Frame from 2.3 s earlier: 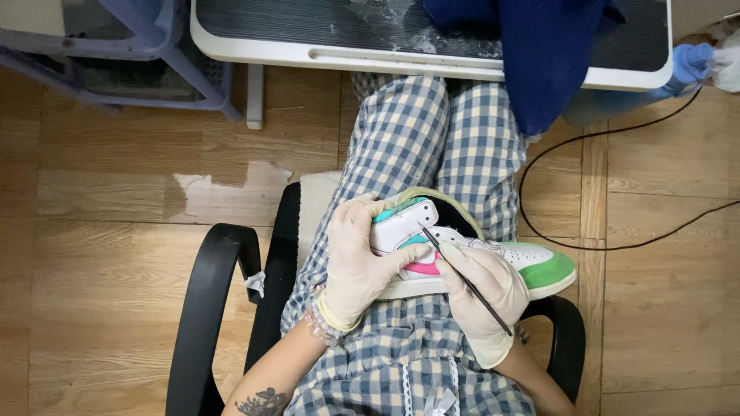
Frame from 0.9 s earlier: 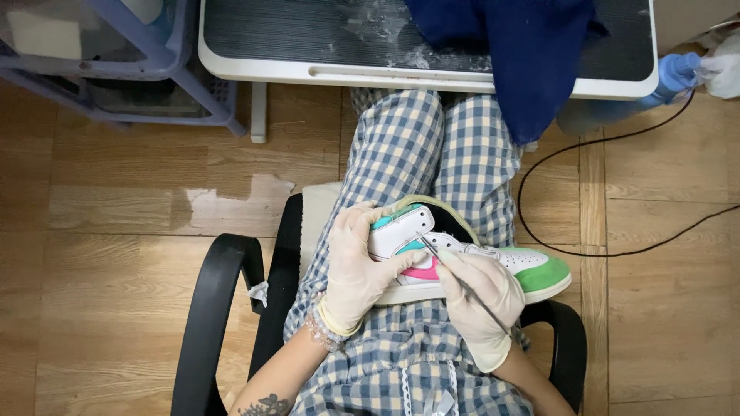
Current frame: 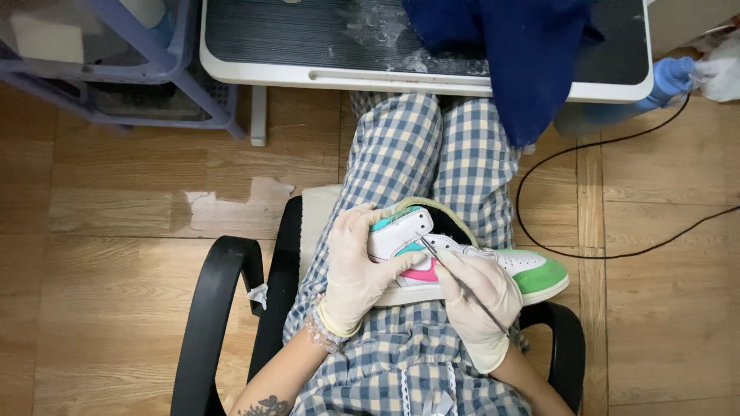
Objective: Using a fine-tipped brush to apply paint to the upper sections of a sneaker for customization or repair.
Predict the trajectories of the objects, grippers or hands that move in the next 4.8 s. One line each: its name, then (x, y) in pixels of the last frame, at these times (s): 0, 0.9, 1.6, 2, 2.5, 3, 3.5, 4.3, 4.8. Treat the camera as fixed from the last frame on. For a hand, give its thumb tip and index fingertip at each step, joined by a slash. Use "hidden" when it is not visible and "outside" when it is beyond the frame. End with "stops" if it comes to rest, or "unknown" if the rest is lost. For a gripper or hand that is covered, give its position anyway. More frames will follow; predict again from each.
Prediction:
black tweezers: (464, 287) (498, 328) (502, 331) (505, 329) (493, 318) (487, 314) (507, 326) (494, 318) (505, 329)
right hand: (436, 269)/(440, 257) (475, 307)/(475, 294) (478, 308)/(481, 295) (480, 305)/(481, 293) (466, 295)/(467, 282) (462, 291)/(463, 279) (482, 302)/(485, 290) (468, 297)/(469, 283) (475, 304)/(478, 292)

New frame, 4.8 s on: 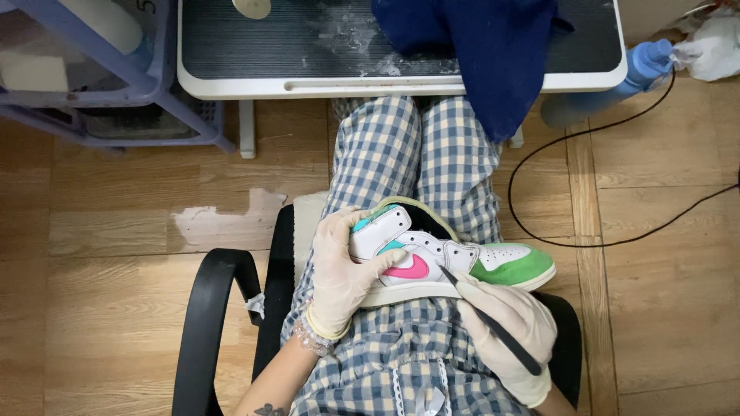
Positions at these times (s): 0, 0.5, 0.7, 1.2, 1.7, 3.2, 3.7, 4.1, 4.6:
black tweezers: (490, 321) (437, 276) (442, 281) (483, 299) (469, 303) (491, 315) (468, 304) (481, 314) (472, 312)
right hand: (460, 298)/(462, 286) (413, 260)/(410, 243) (416, 259)/(413, 247) (455, 286)/(456, 271) (442, 283)/(446, 272) (468, 296)/(471, 283) (441, 282)/(445, 272) (455, 293)/(458, 279) (445, 288)/(448, 279)

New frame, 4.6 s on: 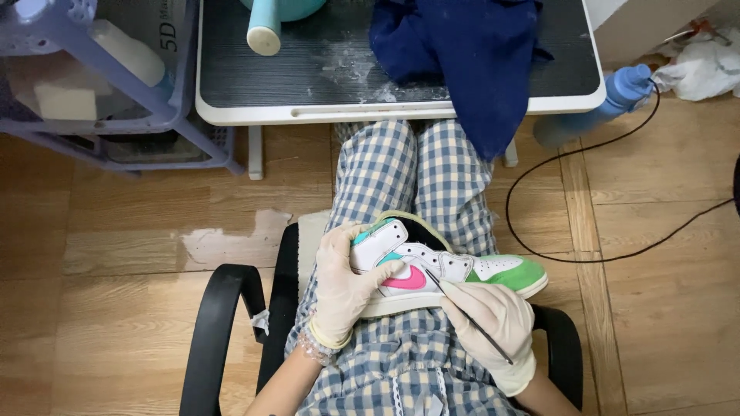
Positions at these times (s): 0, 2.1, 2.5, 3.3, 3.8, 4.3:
black tweezers: (469, 318) (490, 290) (579, 298) (561, 337) (556, 317) (550, 314)
left hand: (399, 262)/(369, 232) (349, 143)/(352, 156) (356, 300)/(361, 218) (384, 305)/(381, 236) (385, 303)/(382, 237) (379, 302)/(378, 237)
right hand: (443, 296)/(445, 286) (487, 291)/(479, 280) (559, 282)/(550, 267) (562, 348)/(545, 296) (562, 328)/(554, 291) (550, 316)/(548, 287)

